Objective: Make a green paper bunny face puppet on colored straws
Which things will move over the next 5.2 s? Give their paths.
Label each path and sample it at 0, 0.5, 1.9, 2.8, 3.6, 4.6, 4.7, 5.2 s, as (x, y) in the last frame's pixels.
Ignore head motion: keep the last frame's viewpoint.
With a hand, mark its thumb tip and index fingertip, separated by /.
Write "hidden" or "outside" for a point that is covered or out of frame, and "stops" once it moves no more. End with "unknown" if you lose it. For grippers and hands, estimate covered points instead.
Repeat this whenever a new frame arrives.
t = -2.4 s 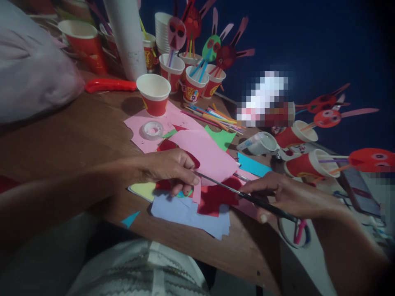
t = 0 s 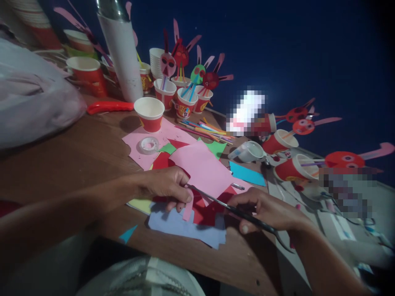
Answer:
black-handled scissors: (233, 210) (232, 204) (237, 213) (244, 211) stops
pink paper sheet: (202, 169) (200, 158) stops
small pink paper strip: (188, 206) (187, 205) (186, 151) (195, 171) (193, 191) (196, 178) (196, 177) (194, 182)
left hand: (193, 202)/(183, 206) (190, 200)/(183, 202) (184, 146)/(184, 154) (194, 166)/(190, 172) (188, 191)/(186, 193) (194, 183)/(187, 186) (193, 185)/(185, 184) (186, 192)/(183, 191)
right hand: (240, 235)/(231, 221) (232, 226)/(225, 212) (263, 228)/(241, 204) (209, 165)/(205, 169) (201, 184)/(198, 189) (203, 170)/(204, 174) (206, 169)/(203, 172) (195, 184)/(201, 186)

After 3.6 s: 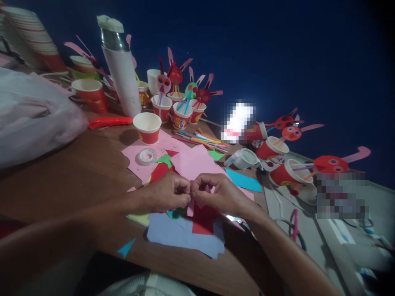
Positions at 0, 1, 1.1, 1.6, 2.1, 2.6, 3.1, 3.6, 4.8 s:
small pink paper strip: (191, 200) (192, 188) (192, 186) (191, 192) (194, 179) (200, 171) (207, 167) stops
left hand: (186, 200)/(184, 202) (191, 192)/(184, 195) (190, 194)/(182, 193) (183, 202)/(180, 201) (187, 185)/(183, 189) (202, 176)/(199, 173) (211, 166)/(205, 170) (205, 166)/(203, 173) (208, 168)/(204, 170)
right hand: (197, 193)/(195, 198) (199, 179)/(200, 183) (202, 178)/(199, 181) (192, 193)/(197, 195) (202, 175)/(206, 181) (207, 166)/(208, 172) stops

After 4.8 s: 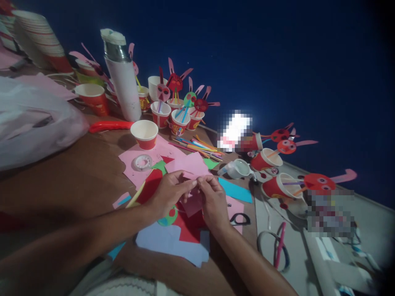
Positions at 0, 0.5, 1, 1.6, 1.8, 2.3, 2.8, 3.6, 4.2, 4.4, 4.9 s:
black-handled scissors: (236, 220) (236, 220) (236, 220) (236, 220) (236, 220) (228, 228) (228, 228) (257, 217) (210, 193) (206, 194) (203, 195)
small pink paper strip: (196, 181) (193, 181) (195, 181) (193, 179) (187, 175) (187, 175) (186, 172) (185, 170) (185, 169) stops
left hand: (198, 181)/(195, 182) (192, 181)/(189, 183) (196, 182)/(192, 184) (193, 179)/(190, 182) (192, 175)/(189, 179) (188, 173)/(185, 175) (186, 172)/(184, 173) (184, 170)/(181, 172) (184, 169)/(183, 171) stops
right hand: (200, 179)/(200, 184) (196, 182)/(198, 188) (199, 181)/(199, 187) (197, 179)/(197, 185) (207, 182)/(207, 185) (240, 228)/(229, 219) (241, 224)/(229, 217) (278, 236)/(239, 204) (213, 204)/(207, 203) (208, 203)/(202, 203) (206, 206)/(199, 204)

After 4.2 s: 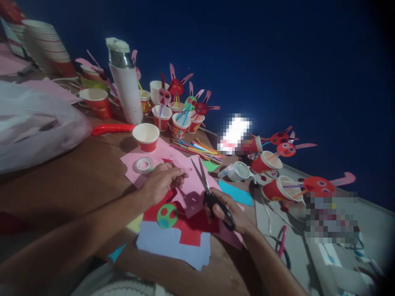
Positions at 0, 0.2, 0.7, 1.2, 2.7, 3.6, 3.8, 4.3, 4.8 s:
black-handled scissors: (210, 196) (206, 197) (203, 197) (204, 197) (211, 198) (216, 200) (219, 199) (219, 204) (211, 203)
left hand: (185, 171)/(183, 173) (185, 171)/(184, 174) (186, 169)/(185, 172) (187, 170)/(185, 171) (189, 175)/(188, 176) (191, 176)/(190, 177) (190, 175)/(190, 176) (187, 170)/(185, 173) (189, 178)/(188, 180)
right hand: (213, 207)/(207, 205) (208, 206)/(202, 206) (206, 208)/(199, 207) (206, 208)/(200, 208) (220, 212)/(208, 208) (228, 216)/(212, 211) (230, 217)/(217, 211) (224, 220)/(217, 212) (211, 220)/(210, 211)

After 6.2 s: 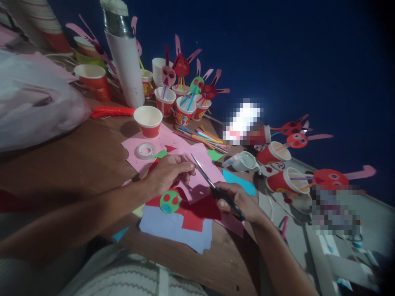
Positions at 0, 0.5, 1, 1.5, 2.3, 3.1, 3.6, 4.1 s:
black-handled scissors: (215, 189) (215, 189) (214, 189) (214, 189) (219, 180) (222, 181) (225, 186) (229, 188)
left hand: (195, 166)/(194, 170) (195, 166)/(194, 170) (195, 166)/(193, 170) (196, 166)/(193, 170) (194, 163)/(193, 164) (192, 160)/(188, 161) stops
right hand: (215, 204)/(213, 200) (215, 204)/(214, 200) (215, 204)/(213, 200) (214, 205)/(212, 200) (217, 191)/(214, 178) (230, 190)/(226, 186) (230, 192)/(227, 186) (235, 198)/(229, 191)

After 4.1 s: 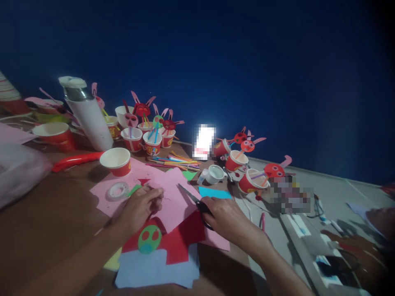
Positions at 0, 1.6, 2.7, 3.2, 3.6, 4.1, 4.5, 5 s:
black-handled scissors: (201, 206) (200, 234) stops
small pink paper strip: (158, 188) (160, 191) (178, 209) (175, 210) (167, 211) (175, 208) (171, 205) (172, 209)
small pink paper piece: hidden hidden hidden (196, 189) (197, 181) (180, 204) stops
left hand: (165, 190)/(159, 193) (169, 194)/(165, 196) (176, 205)/(171, 210) (175, 203)/(172, 210) (170, 196)/(169, 213) (175, 205)/(171, 212) (173, 202)/(168, 212) (175, 206)/(169, 215)

